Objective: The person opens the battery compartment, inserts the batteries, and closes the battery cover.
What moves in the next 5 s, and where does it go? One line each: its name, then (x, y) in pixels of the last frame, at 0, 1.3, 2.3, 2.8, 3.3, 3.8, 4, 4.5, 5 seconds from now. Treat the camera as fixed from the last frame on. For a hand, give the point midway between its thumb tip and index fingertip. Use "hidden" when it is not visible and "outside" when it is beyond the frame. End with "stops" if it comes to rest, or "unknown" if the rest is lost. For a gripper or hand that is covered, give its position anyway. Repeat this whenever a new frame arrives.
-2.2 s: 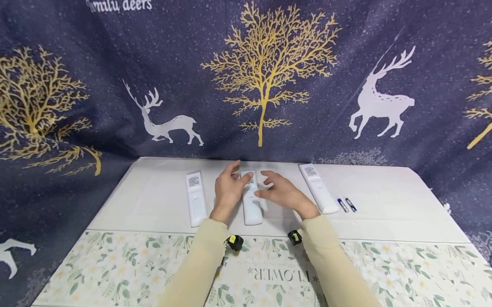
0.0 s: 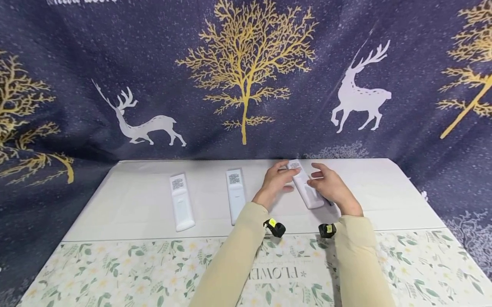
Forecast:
white remote control: (306, 184) (303, 182) (298, 179) (294, 180) (293, 181) stops
white battery cover: (311, 193) (306, 192) (300, 191) (297, 192) (296, 192) (296, 192) (296, 192) (296, 193) (302, 190)
left hand: (294, 166) (293, 166) (286, 161) (282, 162) stops
right hand: (310, 172) (307, 179) (301, 189) (296, 190) (295, 190) (295, 191) (296, 189) (296, 188) (302, 184)

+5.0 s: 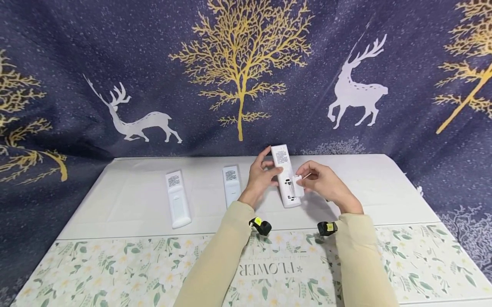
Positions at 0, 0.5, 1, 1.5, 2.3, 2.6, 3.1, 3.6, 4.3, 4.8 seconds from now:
blue and silver battery: hidden (325, 196) (325, 196) (325, 196) (325, 196) (325, 196) (322, 195) (320, 194) (312, 184) (296, 182)
right hand: (299, 180) (305, 179) (305, 181) (303, 181) (315, 178) (321, 180) (321, 193) (318, 195) (310, 179) (296, 179)

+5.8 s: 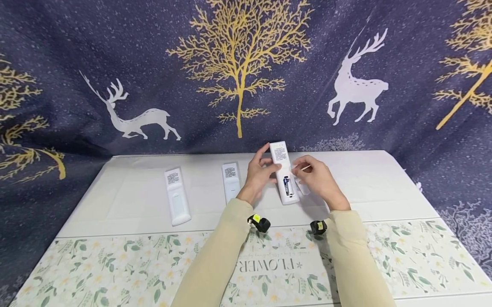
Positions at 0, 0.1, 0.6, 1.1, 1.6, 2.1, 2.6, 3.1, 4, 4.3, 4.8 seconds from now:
right hand: (292, 169) (292, 165) (287, 164) (287, 164) (287, 164) (287, 165) (290, 168) (289, 167) (299, 166) (310, 166) (325, 170)

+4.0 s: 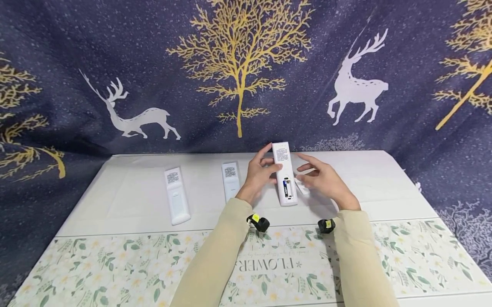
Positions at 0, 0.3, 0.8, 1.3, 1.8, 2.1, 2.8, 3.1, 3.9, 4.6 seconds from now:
blue and silver battery: hidden hidden (331, 190) (331, 190) (327, 187) (317, 185) (292, 183) (286, 186) stops
right hand: (299, 166) (310, 166) (325, 170) (330, 185) (326, 187) (315, 182) (293, 180) (287, 186) stops

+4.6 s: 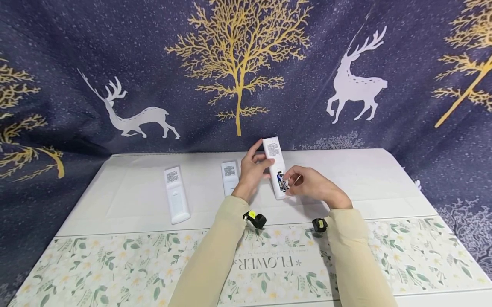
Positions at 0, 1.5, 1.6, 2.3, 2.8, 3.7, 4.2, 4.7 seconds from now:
white battery cover: hidden hidden hidden hidden hidden (299, 181) (299, 179) (286, 180)
right hand: (285, 189) (285, 181) (285, 180) (286, 167) (288, 165) (296, 179) (299, 173) (288, 172)

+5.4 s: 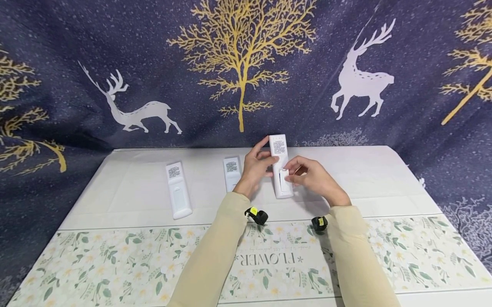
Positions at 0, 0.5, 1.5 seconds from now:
right hand: (287, 174) (288, 159) (290, 160)

